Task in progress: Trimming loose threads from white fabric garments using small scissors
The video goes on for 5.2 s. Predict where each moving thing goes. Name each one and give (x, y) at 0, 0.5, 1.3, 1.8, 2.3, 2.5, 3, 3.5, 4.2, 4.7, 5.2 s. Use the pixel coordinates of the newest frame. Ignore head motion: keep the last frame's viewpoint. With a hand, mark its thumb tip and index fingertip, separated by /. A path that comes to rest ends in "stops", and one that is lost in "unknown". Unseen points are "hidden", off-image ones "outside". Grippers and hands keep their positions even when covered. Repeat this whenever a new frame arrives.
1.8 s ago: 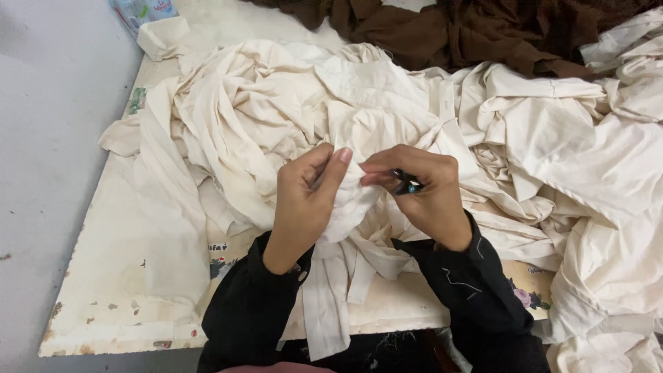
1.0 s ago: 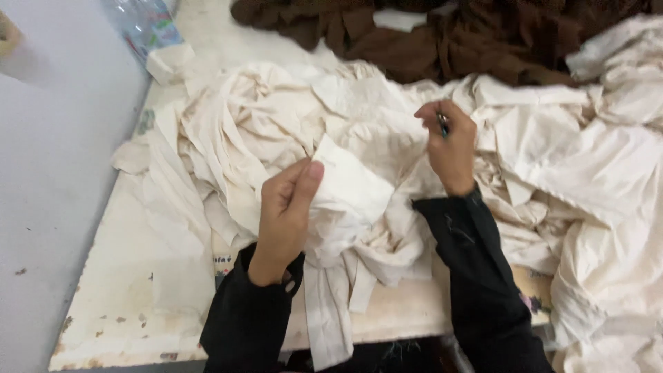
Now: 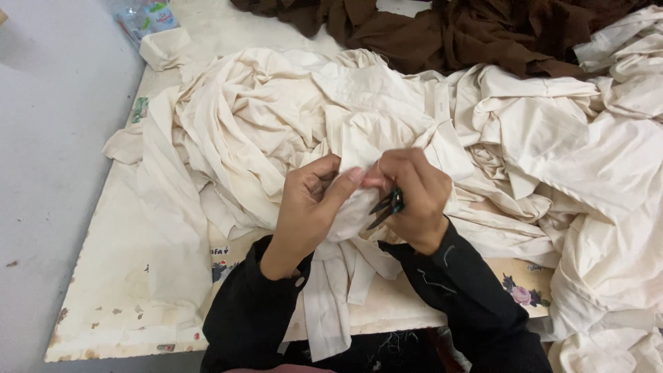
small black thread snips: (387, 206) (450, 175) (455, 169) (398, 177) (383, 177) (383, 177) (398, 204) (447, 143) (429, 157) (394, 196) (436, 131)
white cuffed garment: (347, 207) (360, 194) (362, 198) (357, 201) (359, 200) (359, 203) (362, 192) (365, 203) (365, 195) (345, 157) (358, 156)
left hand: (368, 172)/(365, 194) (353, 175)/(358, 182) (372, 183)/(353, 204) (360, 177)/(357, 189) (363, 178)/(362, 185) (360, 179)/(359, 186) (365, 182)/(364, 187) (359, 185)/(368, 197) (343, 160)/(350, 165) (325, 170)/(293, 127) (342, 188)/(324, 133)
right hand: (366, 168)/(376, 175) (400, 161)/(401, 155) (419, 140)/(423, 144) (384, 185)/(393, 156) (381, 177)/(376, 162) (387, 176)/(382, 167) (372, 172)/(375, 172) (417, 124)/(422, 113) (385, 158)/(396, 153) (355, 181)/(360, 185) (401, 119)/(404, 86)

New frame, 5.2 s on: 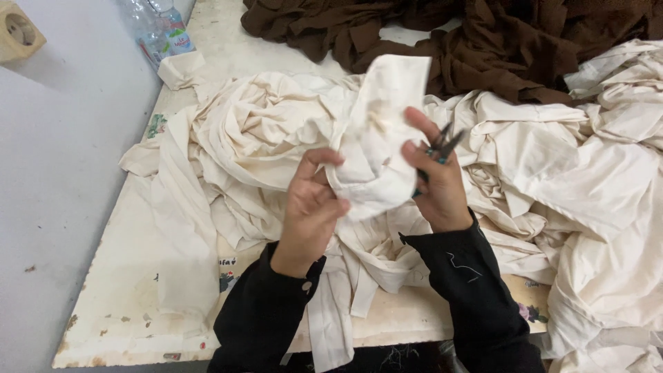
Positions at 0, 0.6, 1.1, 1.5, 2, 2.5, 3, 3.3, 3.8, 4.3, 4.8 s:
small black thread snips: (437, 155) (469, 159) (455, 167) (436, 182) (499, 170) (456, 148) (445, 154) (414, 192) (407, 176) (415, 178) (442, 175)
white cuffed garment: (368, 176) (375, 175) (381, 190) (391, 200) (387, 201) (367, 171) (377, 192) (365, 171) (358, 163) (360, 164) (347, 158)
left hand: (354, 204)/(339, 156) (361, 177)/(356, 159) (373, 184)/(365, 190) (387, 188)/(378, 202) (388, 185)/(376, 199) (324, 158)/(316, 147) (371, 187)/(370, 207) (364, 178)/(376, 201) (363, 175)/(372, 201) (354, 177)/(380, 185) (352, 176)/(376, 176)
right hand: (406, 144)/(409, 115) (447, 152)/(430, 144) (416, 169)/(404, 161) (402, 187)/(385, 176) (485, 176)/(471, 187) (429, 132)/(422, 140) (407, 138)/(409, 127) (387, 162)/(389, 161) (387, 177)/(399, 154) (398, 178)/(400, 166) (415, 196)/(423, 155)

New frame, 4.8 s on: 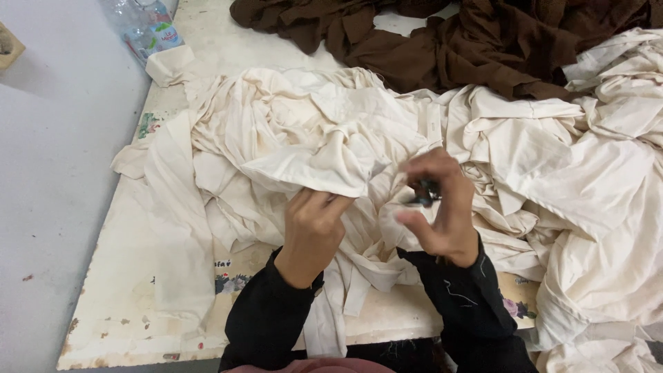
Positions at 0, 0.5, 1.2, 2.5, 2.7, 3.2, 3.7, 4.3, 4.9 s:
small black thread snips: (425, 193) (386, 196) (393, 190) (389, 177) (437, 157) (415, 136) (403, 171) (387, 189) (415, 165)
white cuffed garment: (331, 171) (331, 171) (340, 175) (339, 194) (360, 213) (341, 171) (359, 175) (341, 187) (343, 191)
left hand: (337, 189)/(361, 188) (334, 188)/(358, 189) (357, 206)/(365, 227) (298, 160)/(299, 157) (331, 204)/(324, 219) (292, 155)/(278, 137) (341, 168)/(347, 179) (316, 152)/(304, 149) (323, 203)/(331, 173)
right hand: (397, 215)/(406, 170) (369, 198)/(371, 177) (377, 195)/(385, 173) (347, 189)/(344, 189) (403, 164)/(401, 174) (394, 138)/(394, 120) (390, 151)/(370, 148) (352, 187)/(353, 172) (372, 167)/(372, 162)

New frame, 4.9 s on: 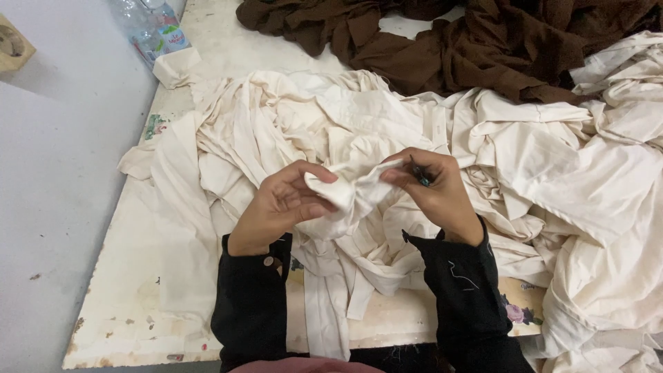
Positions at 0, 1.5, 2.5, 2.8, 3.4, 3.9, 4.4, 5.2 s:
small black thread snips: (421, 173) (390, 187) (569, 135) (609, 165) (585, 154) (426, 157) (421, 159) (417, 181)
white cuffed garment: (347, 197) (347, 198) (345, 161) (347, 172) (339, 231) (374, 227) (359, 225) (351, 230)
left hand: (327, 211)/(335, 180) (351, 186)/(347, 187) (214, 150)/(203, 141) (141, 199)/(139, 180) (130, 189)/(92, 166) (382, 198)/(365, 174) (341, 186)/(341, 186) (337, 185)/(341, 170)
right hand: (376, 175)/(377, 169) (358, 178)/(356, 180) (531, 115)/(559, 98) (613, 141)/(610, 168) (544, 143)/(555, 143) (414, 164)/(410, 147) (395, 169)/(388, 153) (402, 183)/(418, 155)

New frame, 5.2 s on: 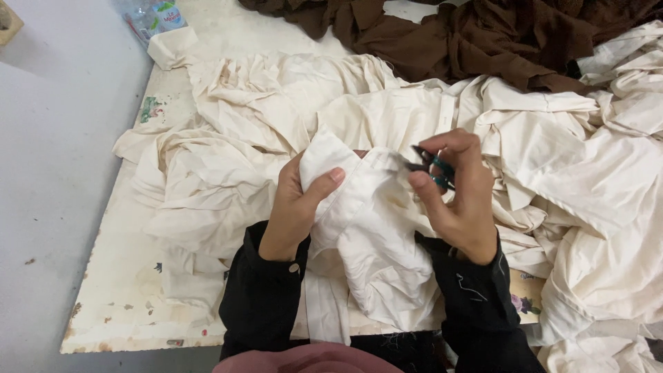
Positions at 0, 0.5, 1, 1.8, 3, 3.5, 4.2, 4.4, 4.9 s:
small black thread snips: (429, 168) (416, 169) (405, 198) (398, 178) (408, 178) (454, 187) (443, 192) (452, 195) (431, 201)
left hand: (346, 171)/(350, 155) (346, 176)/(350, 155) (367, 187)/(365, 189) (348, 166)/(341, 185) (348, 169)/(341, 187) (361, 161)/(361, 172) (357, 163)/(366, 162) (357, 167)/(365, 163) (344, 164)/(354, 163)
right hand: (414, 170)/(430, 141) (397, 167)/(405, 152) (388, 169)/(383, 171) (382, 180)/(388, 163) (389, 180)/(393, 163) (413, 176)/(415, 176) (397, 167)/(403, 158) (416, 179)/(414, 183) (388, 176)/(392, 168)

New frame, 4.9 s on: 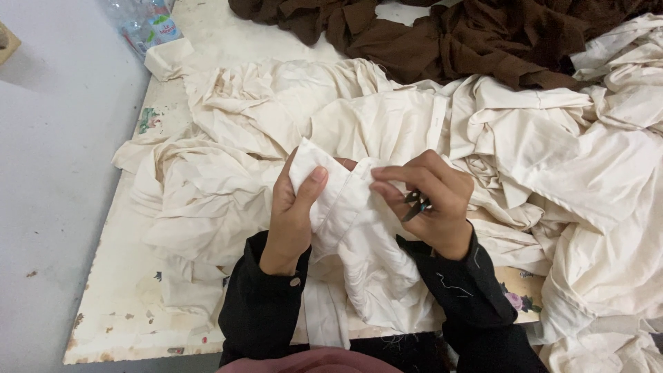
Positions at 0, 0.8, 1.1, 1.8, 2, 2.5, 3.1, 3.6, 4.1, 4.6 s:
small black thread snips: (416, 203) (409, 178) (405, 177) (403, 180) (405, 189) (404, 190) (422, 204) (404, 177) (425, 170) (533, 122)
white cuffed garment: (354, 223) (361, 224) (361, 223) (357, 225) (356, 225) (361, 228) (369, 231) (362, 231) (365, 232) (394, 194)
left hand: (328, 169)/(338, 167) (322, 170)/(334, 165) (326, 175)/(336, 165) (347, 180)/(347, 181) (346, 182)/(343, 194) (369, 183)/(349, 197) (372, 191)/(371, 193) (357, 180)/(361, 175) (367, 187)/(370, 180) (310, 164)/(310, 186)
right hand: (373, 180)/(376, 171) (391, 183)/(403, 157) (389, 177)/(394, 165) (383, 180)/(389, 168) (372, 195)/(385, 170) (367, 183)/(381, 182) (384, 182)/(376, 192) (384, 183)/(396, 155) (391, 179)/(410, 133) (517, 104)/(525, 102)

